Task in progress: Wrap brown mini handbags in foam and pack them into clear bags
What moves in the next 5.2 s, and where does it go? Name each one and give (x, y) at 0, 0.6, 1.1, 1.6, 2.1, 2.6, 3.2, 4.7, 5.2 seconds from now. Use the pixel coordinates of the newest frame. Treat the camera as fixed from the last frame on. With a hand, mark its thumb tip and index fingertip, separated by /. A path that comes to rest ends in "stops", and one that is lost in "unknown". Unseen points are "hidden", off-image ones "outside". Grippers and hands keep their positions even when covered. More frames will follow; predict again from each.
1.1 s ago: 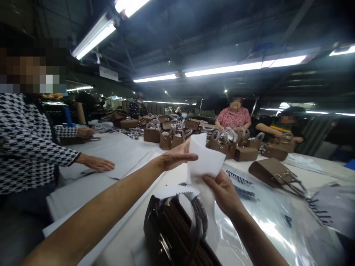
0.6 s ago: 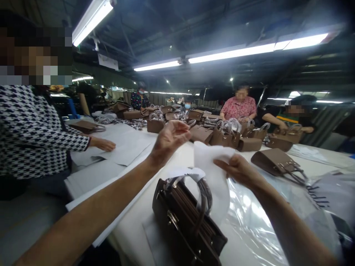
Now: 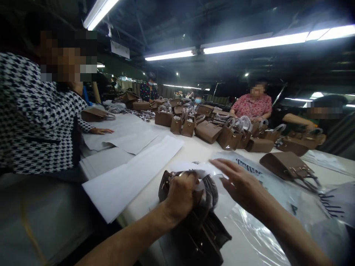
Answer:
brown mini handbag: (194, 218) (194, 222) (200, 214) (199, 200) (194, 207) (200, 196) (197, 194) hidden hidden
white foam wrapping sheet: (208, 177) (173, 211) (180, 197) (214, 161) (192, 217) (191, 201) (198, 188) hidden hidden
left hand: (203, 185)/(201, 182) (137, 245)/(144, 240) unknown
right hand: (224, 180)/(209, 169) (223, 186)/(228, 176) (227, 174)/(227, 170) (229, 174)/(227, 172) (221, 187)/(218, 182) (208, 225)/(202, 213) (201, 226)/(204, 225) outside outside

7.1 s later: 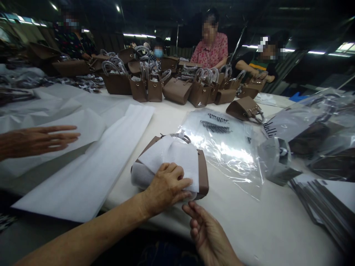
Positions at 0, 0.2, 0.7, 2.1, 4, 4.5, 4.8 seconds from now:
brown mini handbag: (171, 167) (170, 167) (173, 176) (172, 174) (172, 173) (169, 175) (169, 178)
white foam wrapping sheet: (168, 163) (167, 163) (172, 175) (170, 172) (170, 174) (166, 172) (167, 176)
piece of clear tape: (189, 198) (190, 192) hidden hidden (193, 182) stops
left hand: (190, 194)/(190, 184) (189, 197)/(191, 182) (134, 192)/(128, 176) (136, 165)/(141, 158) (139, 178)/(143, 164) (137, 183)/(147, 175) (138, 186)/(147, 177)
right hand: (193, 203)/(190, 205) (214, 198)/(208, 196) (144, 163)/(149, 146) (150, 189)/(137, 181) (189, 180)/(184, 174) (140, 182)/(140, 184) (143, 191)/(149, 186)

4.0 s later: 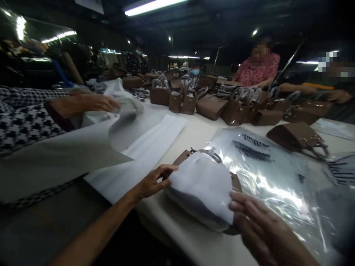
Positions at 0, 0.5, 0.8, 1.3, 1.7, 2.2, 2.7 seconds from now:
left hand: (172, 182)/(176, 170) (169, 186)/(179, 181) (170, 189)/(179, 183) (175, 194)/(181, 183) (177, 205)/(177, 180) (176, 191)/(169, 184) (166, 161)/(168, 162)
right hand: (229, 203)/(220, 194) (176, 186)/(173, 188) (176, 196)/(178, 192) (268, 219)/(263, 209) (251, 214)/(249, 199) (263, 223)/(250, 202) (260, 193)/(242, 186)

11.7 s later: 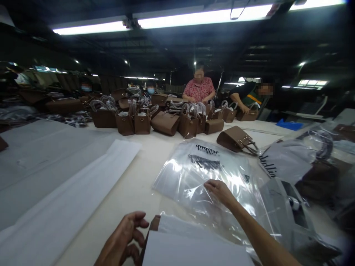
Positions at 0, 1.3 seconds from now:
left hand: (138, 207)/(144, 210) (175, 182)/(171, 195)
right hand: (205, 184)/(207, 191) (197, 190)/(198, 190)

